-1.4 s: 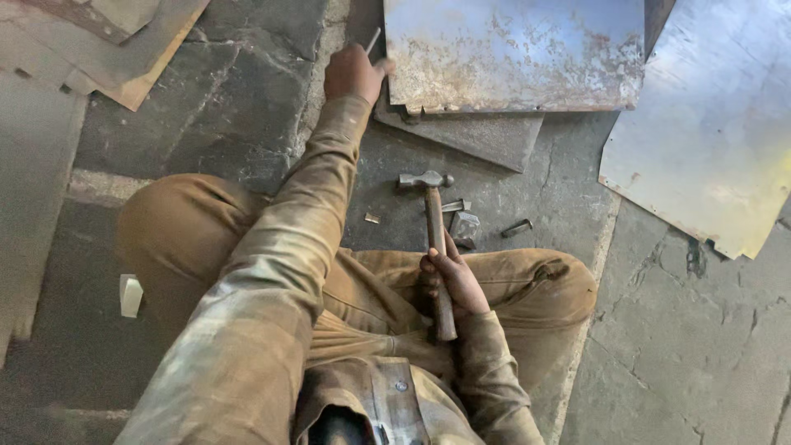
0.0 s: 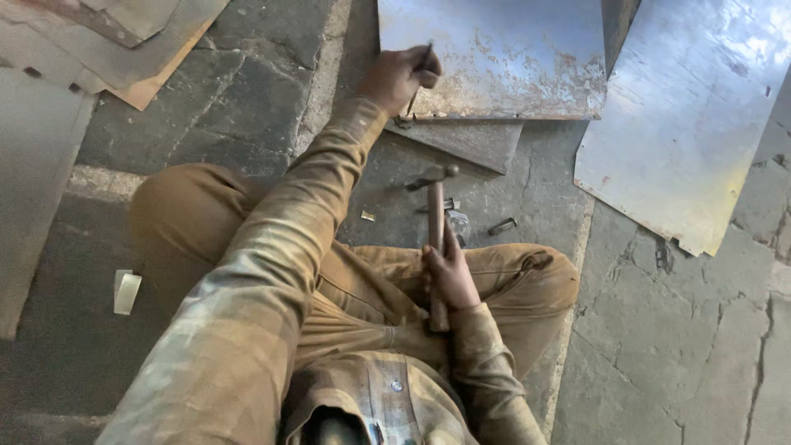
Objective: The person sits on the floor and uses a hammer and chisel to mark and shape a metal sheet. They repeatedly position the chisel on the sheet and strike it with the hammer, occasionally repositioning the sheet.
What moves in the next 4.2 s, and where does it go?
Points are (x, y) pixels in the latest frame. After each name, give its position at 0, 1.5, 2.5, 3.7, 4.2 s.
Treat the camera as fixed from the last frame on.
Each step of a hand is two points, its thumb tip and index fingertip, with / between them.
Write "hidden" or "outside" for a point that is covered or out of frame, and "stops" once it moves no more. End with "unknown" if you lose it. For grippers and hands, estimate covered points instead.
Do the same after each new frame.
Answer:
ball-peen hammer with wooden handle: (436, 232) (447, 233) (432, 134) (454, 117) (449, 169)
long thin steel chisel: (419, 79) (372, 200) stops
metal sheet with rust-speckled end: (492, 52) (492, 31) (491, 39) (478, 43) (473, 15)
left hand: (435, 69)/(436, 68) (401, 84)/(381, 70) (402, 73)/(379, 62) (389, 67)/(350, 38) (380, 28)/(350, 5)
right hand: (428, 244)/(446, 209) (435, 260)/(451, 231) (435, 169)/(447, 128) (437, 162)/(449, 140) (445, 209)/(462, 168)

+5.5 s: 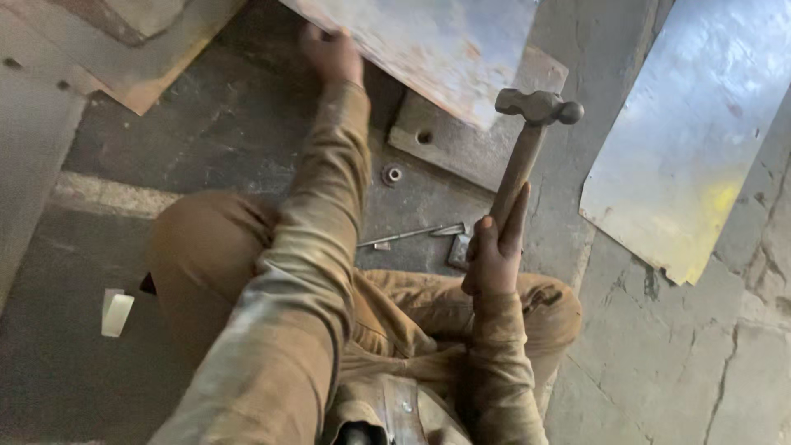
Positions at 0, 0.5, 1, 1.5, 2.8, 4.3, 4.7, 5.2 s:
ball-peen hammer with wooden handle: (515, 176) (474, 157) (656, 135) (467, 218) (530, 163) (443, 142) (527, 197) (656, 204)
metal sheet with rust-speckled end: (433, 37) (392, 43) (364, 33) (358, 7) (467, 27) (461, 61) (521, 76) (491, 81)
left hand: (342, 27)/(334, 17) (384, 90)/(365, 86) (358, 73)/(326, 65) (358, 51)/(350, 55) (369, 44)/(341, 61) (377, 86)/(374, 95) (339, 17)/(350, 32) (393, 82)/(378, 88)
right hand: (481, 215)/(523, 181) (459, 201)/(483, 181) (504, 164)/(515, 153) (456, 239)/(475, 208) (491, 231)/(545, 184) (440, 191)/(462, 150) (493, 244)/(539, 213) (508, 212)/(559, 184)

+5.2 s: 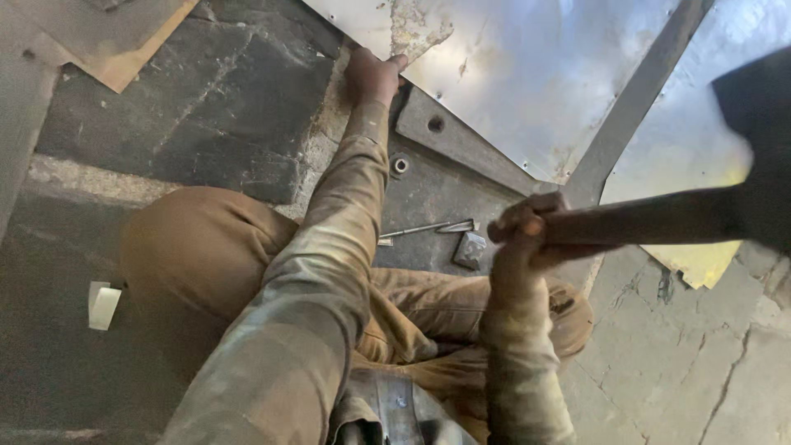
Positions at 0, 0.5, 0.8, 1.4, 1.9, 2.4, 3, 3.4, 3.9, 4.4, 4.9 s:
ball-peen hammer with wooden handle: (692, 215) (571, 195) (544, 169) (513, 118) (441, 146) (433, 243) (433, 243) (442, 237) (558, 182) (516, 175) (662, 213)
metal sheet with rust-speckled end: (513, 59) (502, 70) (474, 43) (477, 33) (445, 29) outside outside (462, 4) (449, 28) (433, 7) (403, 37)
left hand: (404, 56)/(387, 62) (389, 25)/(372, 37) (412, 58)/(385, 56) (418, 46)/(399, 49) (386, 29)/(351, 17) (376, 23)/(370, 13) (337, 19)/(331, 23) (391, 87)/(380, 100) (387, 76)/(382, 76) (352, 29)/(328, 25) (401, 78)/(394, 82)
right hand: (523, 211)/(583, 183) (515, 244)/(570, 216) (502, 241)/(555, 206) (486, 182)/(529, 142) (445, 198)/(467, 156) (526, 176)/(507, 153) (490, 127)/(510, 115) (433, 243)/(427, 240) (489, 199)/(570, 196) (488, 223)/(532, 181) (519, 222)/(531, 210)

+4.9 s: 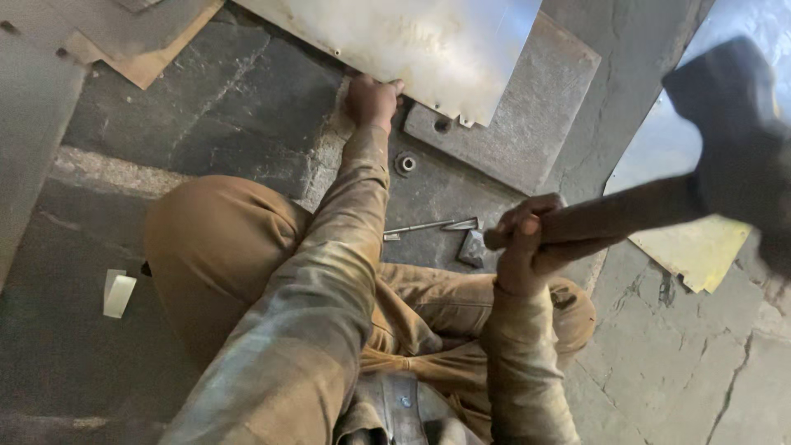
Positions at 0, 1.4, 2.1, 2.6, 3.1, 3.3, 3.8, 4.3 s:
ball-peen hammer with wooden handle: (655, 205) (450, 131) (478, 213) (475, 213) (475, 213) (475, 213) (449, 224) (426, 277)
metal sheet with rust-speckled end: (408, 43) (412, 31) outside outside (719, 102) (702, 176) stops
left hand: (405, 83)/(398, 86) (372, 57)/(366, 67) (386, 22)/(381, 13) (347, 91)/(343, 85) (583, 175)/(583, 169) (563, 132)/(554, 137) outside outside
right hand: (518, 217)/(531, 207) (449, 179)/(465, 137) (475, 168)/(476, 149) (544, 152)/(534, 147) (588, 242)/(612, 231) (560, 210)/(571, 200) (450, 205)/(465, 180) (438, 139)/(426, 106)

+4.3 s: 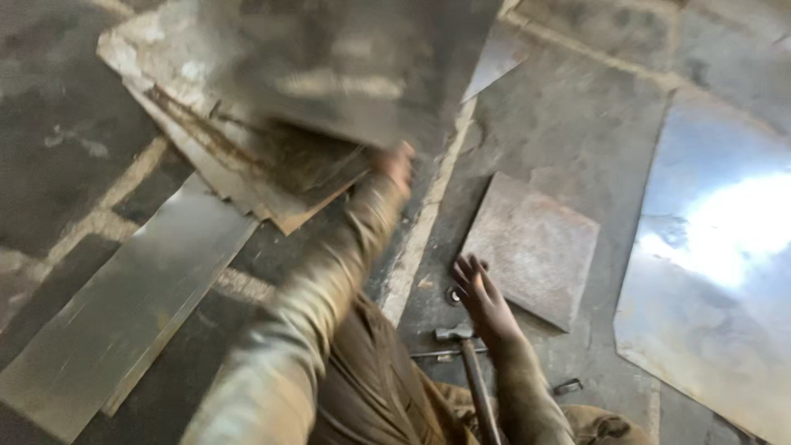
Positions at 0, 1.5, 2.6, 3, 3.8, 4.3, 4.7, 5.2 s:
long thin steel chisel: (442, 354) (442, 354) (442, 354) (442, 354) (468, 304) (487, 268) (479, 236) (478, 237)
metal sheet with notched corner and light stains: (358, 62) (593, 247) (584, 241) (581, 246) stops
small round steel die ring: (455, 295) (455, 295) (481, 269) stops
left hand: (399, 143)/(398, 147) (450, 244)/(442, 247) (477, 245)/(477, 249) (454, 255)/(452, 258) (470, 332)/(468, 329) (469, 237)/(462, 222) (466, 208)/(462, 206) (466, 210)/(462, 209)
right hand: (482, 278)/(470, 257) (505, 312)/(506, 301) (481, 281)/(489, 274) (525, 290)/(515, 291) (490, 339)/(488, 342) (461, 399)/(458, 370) (467, 385)/(453, 375) (470, 398)/(461, 385)

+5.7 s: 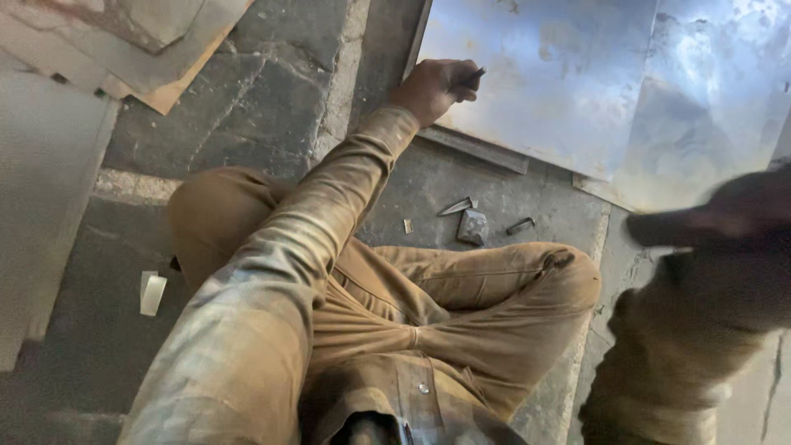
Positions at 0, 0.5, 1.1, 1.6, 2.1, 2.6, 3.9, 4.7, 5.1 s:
ball-peen hammer with wooden handle: (704, 226) (476, 240) (451, 269) (451, 269) (451, 269) (451, 269) (467, 262) (463, 274) (463, 274)
long thin steel chisel: (467, 82) (449, 118) (390, 102) (361, 86) (377, 41) (405, 68) hidden (299, 69) (278, 43)
metal sheet with notched corner and light stains: (538, 74) (538, 74) (531, 81) (511, 87) (524, 79) (529, 70) (529, 70) (463, 67) (459, 70)
left hand: (473, 92)/(469, 90) (461, 89)/(458, 96) (404, 94)/(391, 89) (381, 84)/(371, 84) (380, 36)/(379, 34) (405, 39)/(400, 37) (392, 28)/(391, 24) (301, 18)/(294, 17) (286, 10)/(278, 24)
right hand: (653, 200)/outside (469, 256)/(484, 218) (591, 163)/(572, 163) (564, 161)/(555, 164) (560, 157)/(549, 158) (490, 219)/(496, 197) (486, 234)/(470, 237) (508, 172)/(509, 175) (499, 175)/(497, 171)

